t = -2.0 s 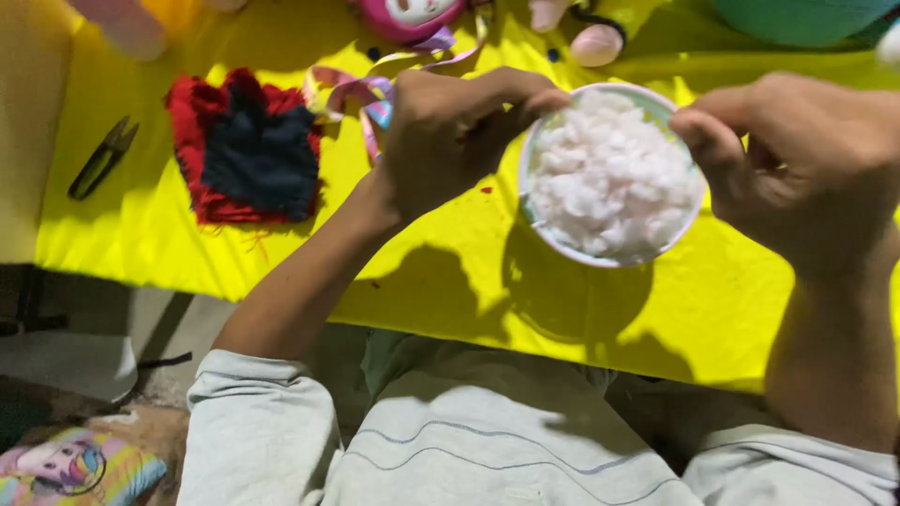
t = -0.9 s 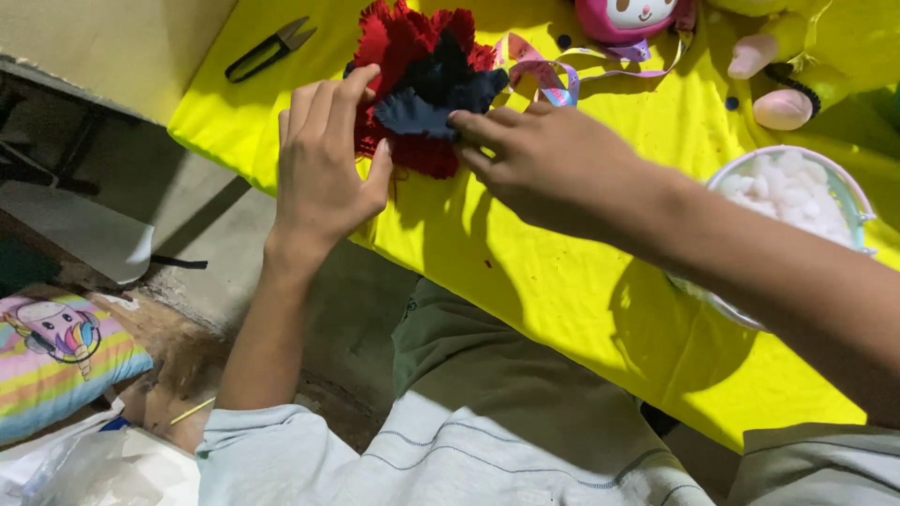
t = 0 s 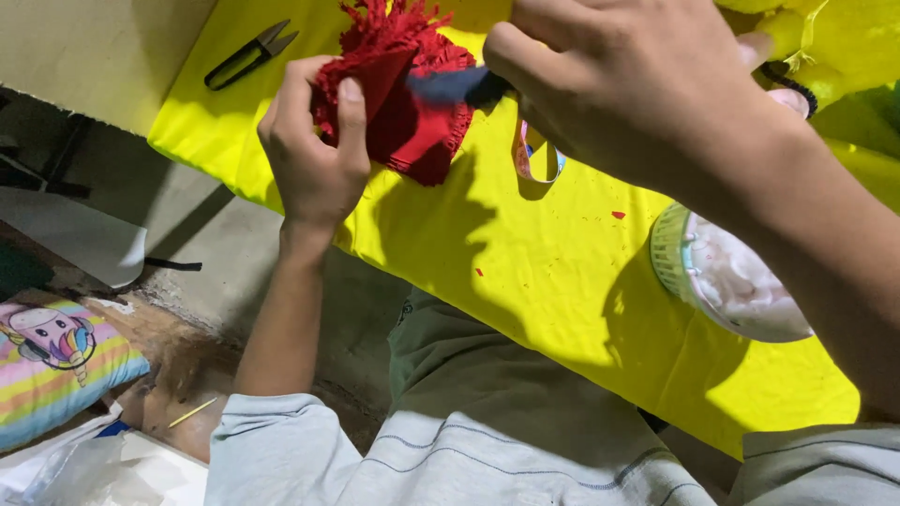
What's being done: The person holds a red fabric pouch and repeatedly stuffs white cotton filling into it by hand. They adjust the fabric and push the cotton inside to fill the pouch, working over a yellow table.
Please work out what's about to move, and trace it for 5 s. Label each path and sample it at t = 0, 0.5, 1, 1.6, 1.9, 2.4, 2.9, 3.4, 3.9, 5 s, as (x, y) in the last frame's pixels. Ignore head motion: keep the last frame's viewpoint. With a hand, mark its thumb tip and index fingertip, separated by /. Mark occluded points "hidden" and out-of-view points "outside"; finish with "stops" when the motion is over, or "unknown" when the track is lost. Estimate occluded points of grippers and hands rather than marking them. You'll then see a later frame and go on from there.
dark navy fabric piece: (461, 87) (407, 118) (349, 72) stops
stack of frayed red fabric pieces: (387, 96) (337, 66) (429, 98) (416, 92) (427, 96) (678, 123) stops
red fabric pouch: hidden hidden hidden hidden (416, 78) (545, 106) outside outside outside outside
left hand: (348, 82)/(345, 78) (302, 72)/(292, 43) (446, 185)/(424, 133) (377, 144)/(379, 126) (386, 139)/(391, 115) (533, 103)/(540, 81) outside outside outside outside
right hand: (538, 42)/(558, 68) (454, 182)/(429, 154) (491, 176)/(503, 160) (484, 119)/(469, 91) (514, 136)/(491, 97) (735, 157)/(751, 110) outside outside outside outside

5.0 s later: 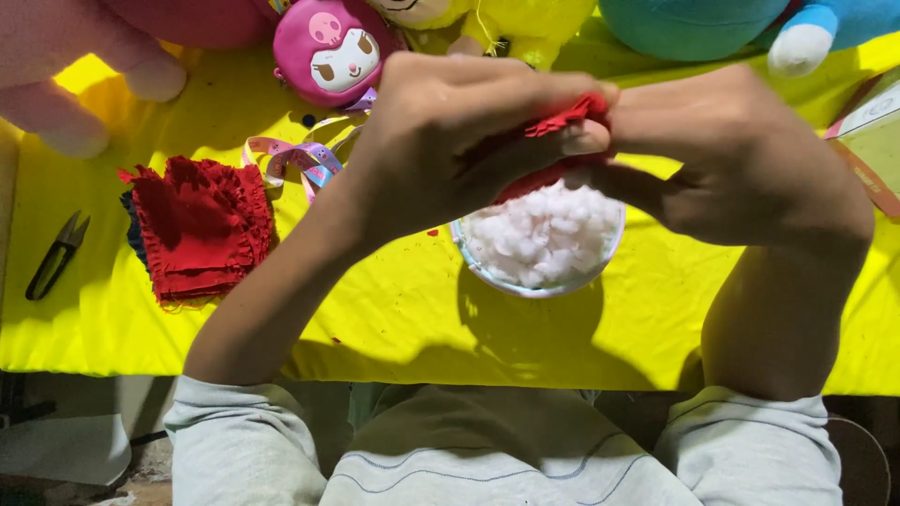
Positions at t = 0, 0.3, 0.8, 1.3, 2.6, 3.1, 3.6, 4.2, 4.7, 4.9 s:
red fabric pouch: (551, 143) (568, 94) (566, 123) (567, 115) (628, 79) (611, 112) (671, 63) (599, 116) (548, 153) (543, 166)
left hand: (589, 152)/(596, 92) (577, 153)/(584, 31) (577, 161)/(582, 99) (587, 167)/(587, 112) (583, 123)/(587, 67) (576, 112)/(595, 84) (570, 108)/(580, 72) (567, 193)/(548, 156) (565, 179)/(523, 145) (544, 186)/(550, 159)
right hand: (577, 178)/(568, 147) (600, 138)/(619, 67) (603, 158)/(586, 120) (602, 145)/(593, 112) (638, 115)/(647, 149) (573, 174)/(533, 136) (629, 124)/(635, 145) (606, 161)/(610, 143) (595, 186)/(604, 159) (618, 150)/(600, 138)

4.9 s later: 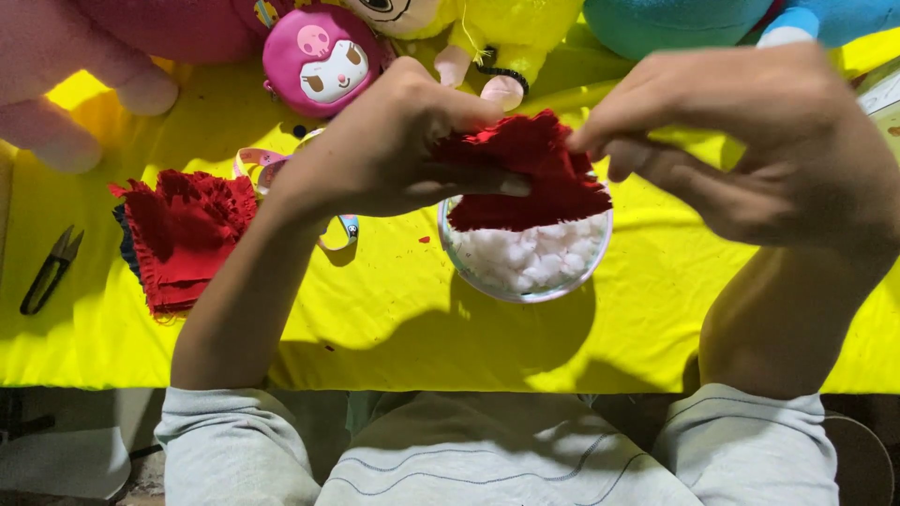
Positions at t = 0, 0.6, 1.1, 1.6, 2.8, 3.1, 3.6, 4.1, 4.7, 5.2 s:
red fabric pouch: (526, 171) (476, 154) (478, 155) (494, 162) (495, 135) (508, 127) (531, 132) (581, 110) (609, 75) (631, 102)
white cotton tuft: hidden hidden (573, 153) (541, 145) hidden hidden hidden hidden hidden hidden
left hand: (528, 192)/(533, 164) (483, 154)/(469, 148) (477, 156)/(460, 157) (498, 161)/(492, 159) (515, 123)/(510, 127) (525, 116)/(519, 109) (550, 132)/(581, 96) (540, 116)/(561, 92) (548, 148)/(553, 92) (555, 159)/(579, 106)
right hand: (597, 155)/(580, 143) (538, 215)/(564, 196) (599, 144)/(590, 152) (540, 146)/(554, 139) (538, 148)/(544, 109) (544, 170)/(540, 118) (536, 178)/(527, 153) (579, 162)/(581, 96) (617, 99)/(609, 80) (611, 144)/(585, 116)

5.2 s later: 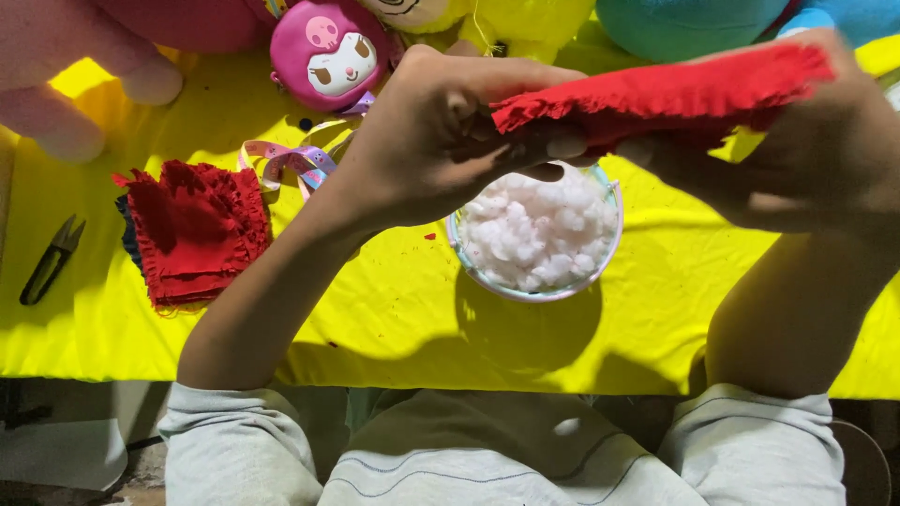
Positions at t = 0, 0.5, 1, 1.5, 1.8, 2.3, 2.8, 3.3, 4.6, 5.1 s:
red fabric pouch: (654, 98) (657, 112) (659, 113) (646, 117) (613, 120) (542, 170) (523, 126) (521, 118) (531, 128) (545, 145)
white cotton tuft: hidden hidden hidden hidden hidden hidden (589, 145) (596, 123) hidden hidden
left hand: (576, 155)/(602, 101) (563, 153)/(594, 100) (581, 165)/(600, 123) (580, 184)/(600, 130) (573, 184)/(594, 128) (497, 203)/(550, 150) (530, 167)/(527, 140) (527, 162)/(535, 134) (548, 158)/(550, 145) (551, 179)/(536, 157)
right hand: (630, 142)/(603, 113) (621, 162)/(586, 110) (624, 163)/(593, 101) (623, 163)/(603, 109) (618, 164)/(595, 116) (576, 227)/(612, 206) (637, 104)/(602, 101) (582, 133)/(582, 106) (556, 152)/(563, 117) (541, 208)/(542, 145)

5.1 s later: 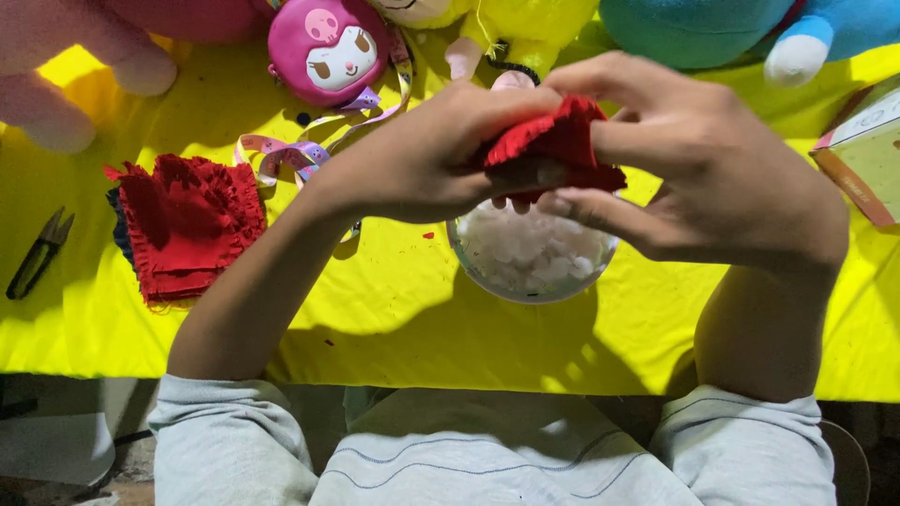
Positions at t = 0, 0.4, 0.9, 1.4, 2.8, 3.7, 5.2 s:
red fabric pouch: (554, 146) (578, 129) (580, 157) (610, 126) (627, 113) (533, 196) (466, 213)
left hand: (559, 181)/(544, 158) (557, 180)/(568, 141) (562, 187)/(588, 161) (573, 186)/(580, 132) (580, 183)/(584, 143) (506, 246)/(600, 125) (460, 237)/(485, 158)
right hand: (548, 209)/(550, 146) (605, 125)/(624, 124) (575, 219)/(561, 182) (579, 187)/(576, 137) (610, 166)/(589, 115) (569, 233)/(528, 186) (566, 205)/(564, 199)

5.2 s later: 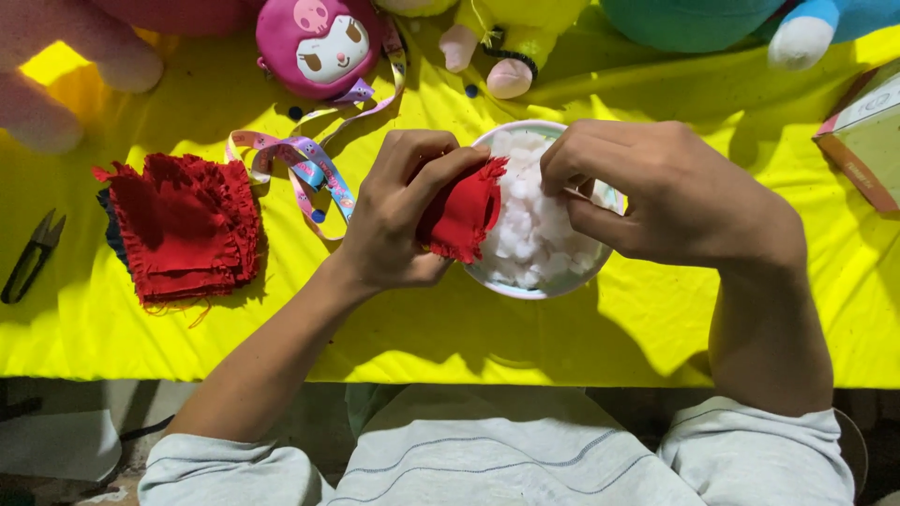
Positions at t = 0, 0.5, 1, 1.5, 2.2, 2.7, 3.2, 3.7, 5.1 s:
red fabric pouch: (461, 209) (454, 206) (454, 206) (460, 206) (461, 213) (460, 210) (463, 205) (461, 205) (475, 249)
left hand: (456, 234)/(480, 152) (456, 222)/(474, 152) (454, 221)/(471, 152) (462, 224)/(477, 150) (458, 232)/(478, 153) (464, 224)/(475, 150) (460, 227)/(480, 150) (461, 220)/(473, 152) (468, 260)/(489, 188)
right hand: (563, 200)/(561, 194) (547, 194)/(555, 190) (571, 181)/(532, 200) (544, 196)/(536, 188) (519, 199)/(541, 192) (505, 221)/(607, 205) (536, 194)/(519, 177) (512, 210)/(518, 185) (515, 269)/(521, 260)

